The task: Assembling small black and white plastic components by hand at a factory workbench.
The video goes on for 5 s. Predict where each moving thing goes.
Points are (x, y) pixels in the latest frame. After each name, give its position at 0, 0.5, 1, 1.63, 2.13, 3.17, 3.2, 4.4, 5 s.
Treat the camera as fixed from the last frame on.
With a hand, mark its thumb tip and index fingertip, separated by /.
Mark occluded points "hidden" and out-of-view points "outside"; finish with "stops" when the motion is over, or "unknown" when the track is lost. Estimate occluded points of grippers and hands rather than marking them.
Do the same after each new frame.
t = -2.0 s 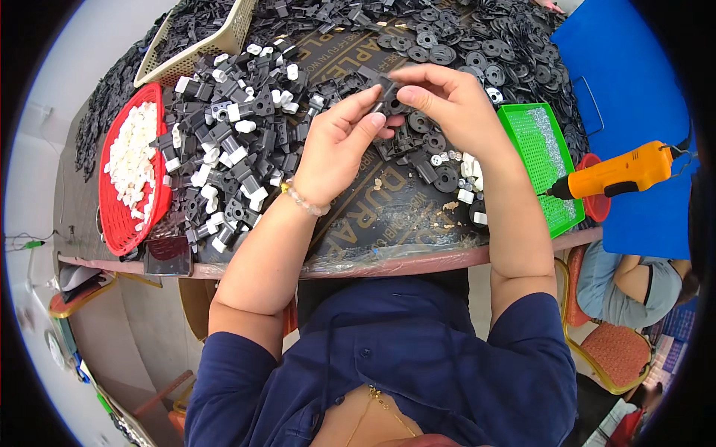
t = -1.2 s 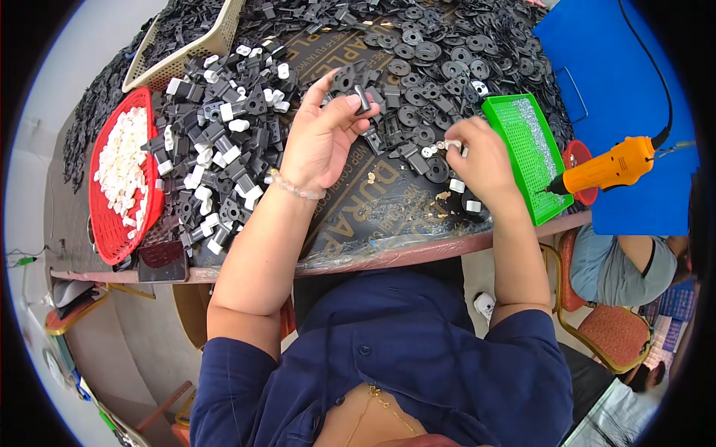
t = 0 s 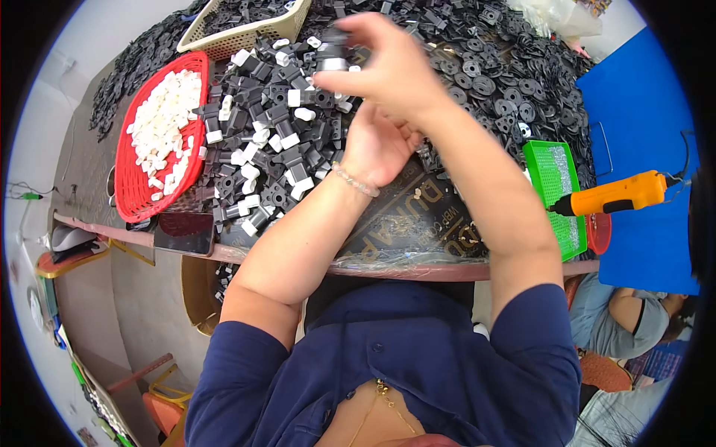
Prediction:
black plastic bracket half: hidden hidden (426, 136) (436, 130) (450, 133) (410, 104) (410, 104) (436, 109) hidden
black plastic bracket half: hidden hidden (458, 125) (449, 131) (457, 130) (410, 104) (410, 104) (436, 109) hidden
white plastic cap: hidden hidden hidden hidden hidden (485, 149) (485, 149) (438, 141) hidden
left hand: (371, 86)/(408, 93) (397, 99)/(400, 90) (426, 152)/(434, 122) (434, 131)/(439, 113) (444, 147)/(449, 128) (415, 115)/(410, 93) (415, 115)/(410, 93) (426, 124)/(427, 90) (369, 92)/(381, 84)
right hand: (321, 84)/(339, 28) (476, 111)/(471, 94) (462, 139)/(465, 114) (446, 141)/(454, 113) (463, 132)/(465, 115) (499, 152)/(499, 152) (497, 148)/(499, 148) (423, 156)/(433, 86) (330, 50)/(334, 23)

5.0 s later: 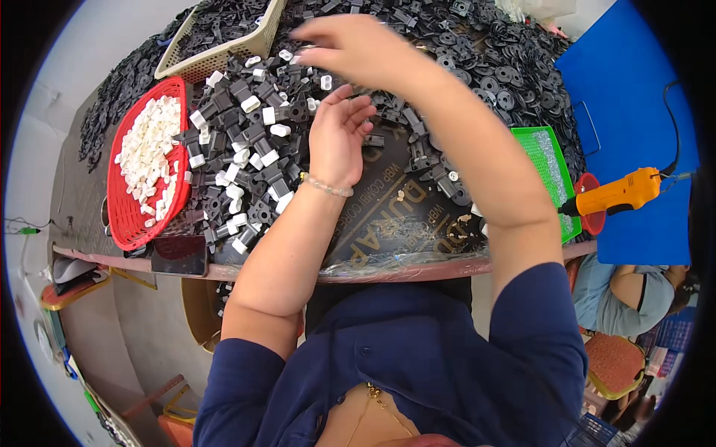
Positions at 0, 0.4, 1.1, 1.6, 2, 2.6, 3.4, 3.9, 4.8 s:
black plastic bracket half: hidden hidden (405, 128) (406, 126) (410, 142) (412, 135) (415, 115) (393, 115) (403, 109)
black plastic bracket half: hidden hidden hidden hidden (440, 126) (423, 133) (415, 115) (393, 115) (403, 109)
white plastic cap: hidden hidden (479, 209) (479, 209) (479, 209) (479, 209) (478, 207) (464, 150) (423, 136)
black plastic bracket half: hidden hidden (458, 113) (415, 174) (415, 174) (415, 174) (415, 174) (415, 174) hidden
left hand: (343, 100)/(355, 90) (377, 141)/(381, 121) (400, 143)/(405, 122) (397, 118)/(398, 116) (416, 141)/(404, 111) (405, 131)/(408, 120) (411, 140)/(410, 128) (407, 129)/(396, 104) (402, 114)/(396, 88)
right hand: (298, 63)/(301, 34) (448, 125)/(438, 106) (454, 106)/(448, 102) (466, 129)/(462, 113) (442, 136)/(437, 105) (428, 148)/(430, 113) (483, 207)/(487, 188) (462, 157)/(456, 140) (410, 152)/(403, 78)

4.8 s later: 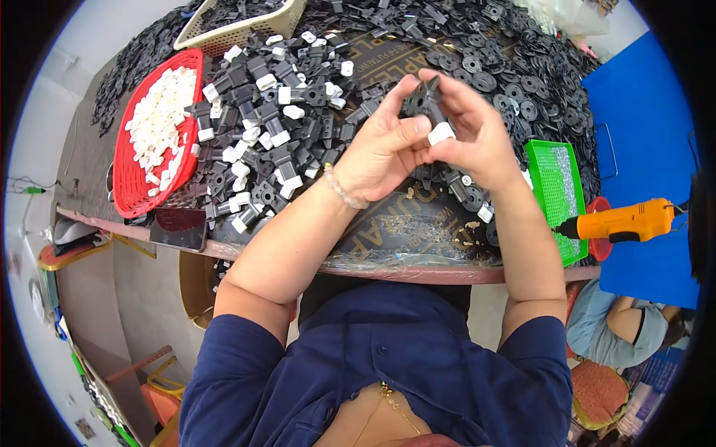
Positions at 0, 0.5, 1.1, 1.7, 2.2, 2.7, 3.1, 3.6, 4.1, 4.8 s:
black plastic bracket half: (423, 104) (233, 39) hidden hidden hidden hidden hidden hidden hidden hidden
black plastic bracket half: (423, 104) (233, 39) hidden hidden hidden hidden hidden hidden hidden hidden
white plastic cap: (441, 134) (232, 58) hidden hidden hidden hidden hidden hidden hidden hidden
black plastic bracket half: hidden hidden (414, 169) (416, 115) (431, 126) (431, 130) (436, 137) (448, 139) (439, 113) (403, 93)
black plastic bracket half: hidden hidden hidden hidden (461, 127) (446, 133) (442, 138) (454, 138) (438, 113) (402, 93)
white plastic cap: hidden hidden hidden (486, 214) (486, 214) (486, 214) (486, 214) (486, 214) (485, 215) (432, 117)
left hand: (421, 109)/(419, 82) (370, 84)/(405, 84) (408, 107)/(417, 106) (405, 109)/(418, 98) (424, 125)/(433, 109) (423, 128)/(430, 113) (429, 134)/(438, 122) (439, 156)/(440, 138) (431, 135)/(429, 119) (407, 108)/(395, 75)
right hand: (425, 150)/(426, 73) (224, 39)/(235, 4) (429, 189)/(425, 160) (489, 128)/(490, 106) (461, 125)/(468, 115) (448, 140)/(452, 112) (443, 145)/(451, 116) (455, 148)/(454, 137) (482, 224)/(487, 205) (428, 117)/(427, 109)

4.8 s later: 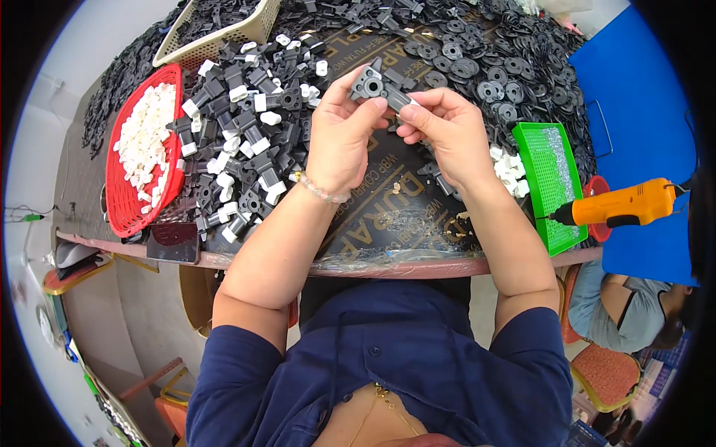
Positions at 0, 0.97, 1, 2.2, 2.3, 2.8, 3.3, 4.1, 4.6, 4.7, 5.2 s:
black plastic bracket half: (377, 87) (323, 41) (303, 38) hidden hidden hidden hidden hidden hidden hidden hidden
black plastic bracket half: (377, 87) (323, 41) (303, 38) hidden hidden hidden hidden hidden hidden hidden hidden
white plastic cap: (409, 108) (322, 65) (301, 60) hidden hidden hidden hidden hidden hidden hidden hidden
black plastic bracket half: hidden hidden hidden (402, 116) (405, 124) (382, 102) (395, 108) (395, 107) (402, 105) (405, 106) (411, 102)
black plastic bracket half: hidden hidden hidden hidden hidden hidden (469, 104) (485, 105) (412, 112) (417, 108) (416, 102)
left hand: (384, 102)/(369, 69) (341, 86)/(366, 68) (337, 87)/(369, 74) (385, 120)/(395, 80) (392, 122)/(413, 87) (375, 100)/(381, 90) (390, 108)/(395, 93) (389, 106)/(394, 90) (390, 105)/(399, 91) (394, 108)/(403, 96) (407, 119)/(414, 101)
right hand: (406, 109)/(405, 100) (312, 86)/(313, 22) (292, 78)/(293, 18) (409, 134)/(410, 107) (415, 127)/(408, 113) (502, 138)/(501, 116) (478, 101)/(466, 84) (486, 108)/(491, 96) (414, 146)/(426, 126) (418, 148)/(427, 118) (416, 144)/(424, 96)

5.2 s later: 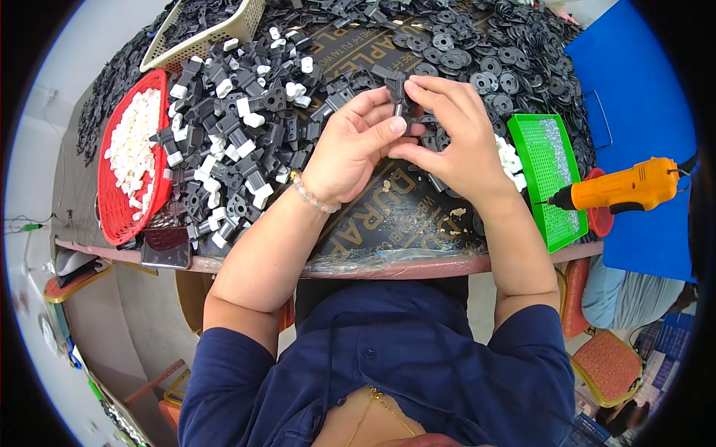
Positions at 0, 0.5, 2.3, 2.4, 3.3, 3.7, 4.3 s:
black plastic bracket half: (397, 96) (420, 123) (362, 92) (362, 92) (213, 64) hidden hidden
black plastic bracket half: (403, 96) (427, 119) (362, 92) (362, 92) (213, 64) hidden hidden
white plastic cap: hidden hidden (399, 107) (400, 109) (227, 88) hidden hidden
black plastic bracket half: hidden hidden hidden hidden hidden (375, 89) (398, 107)
left hand: (394, 115)/(401, 95) (410, 144)/(407, 126) (385, 106)/(358, 67) (385, 106)/(359, 65) (321, 85)/(346, 80) (372, 102)/(365, 74) (382, 106)/(391, 101)
right hand: (405, 141)/(410, 90) (435, 126)/(433, 120) (398, 116)/(396, 94) (397, 118)/(396, 92) (219, 75)/(227, 37) (453, 103)/(458, 87) (450, 87)/(457, 87)

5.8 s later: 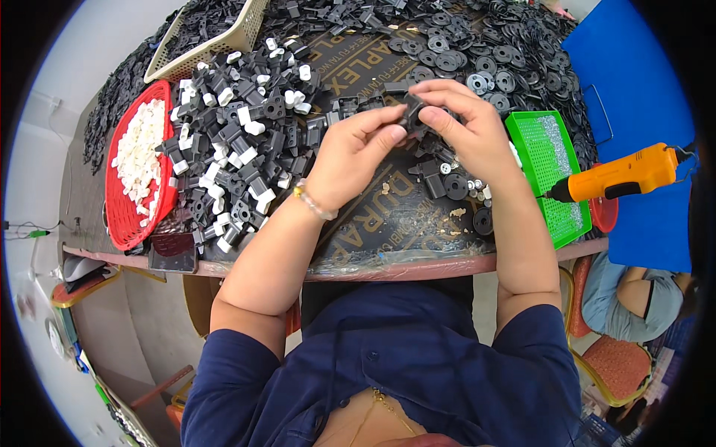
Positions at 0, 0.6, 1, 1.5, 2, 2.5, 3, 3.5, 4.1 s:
black plastic bracket half: (409, 115) (364, 94) (368, 103) (355, 97) (318, 44) hidden hidden hidden hidden
black plastic bracket half: (416, 112) (364, 94) (368, 103) (355, 97) (318, 44) hidden hidden hidden hidden
white plastic cap: hidden (490, 188) (461, 143) (391, 108) (332, 72) hidden hidden hidden hidden
black plastic bracket half: hidden hidden hidden hidden hidden hidden (381, 116) (364, 105) (366, 101)
left hand: (400, 135)/(402, 118) (379, 118)/(375, 96) (378, 113)/(363, 83) (375, 105)/(347, 77) (325, 85)/(364, 81) (321, 96)/(341, 91) (343, 87)/(345, 78) (369, 108)/(370, 103) (358, 98)/(365, 92)
right hand: (420, 121)/(417, 98) (488, 190)/(493, 177) (462, 143)/(455, 136) (390, 110)/(388, 97) (317, 95)/(314, 32) (242, 60)/(247, 39) (397, 124)/(381, 97) (490, 158)/(489, 145) (473, 162)/(481, 143)

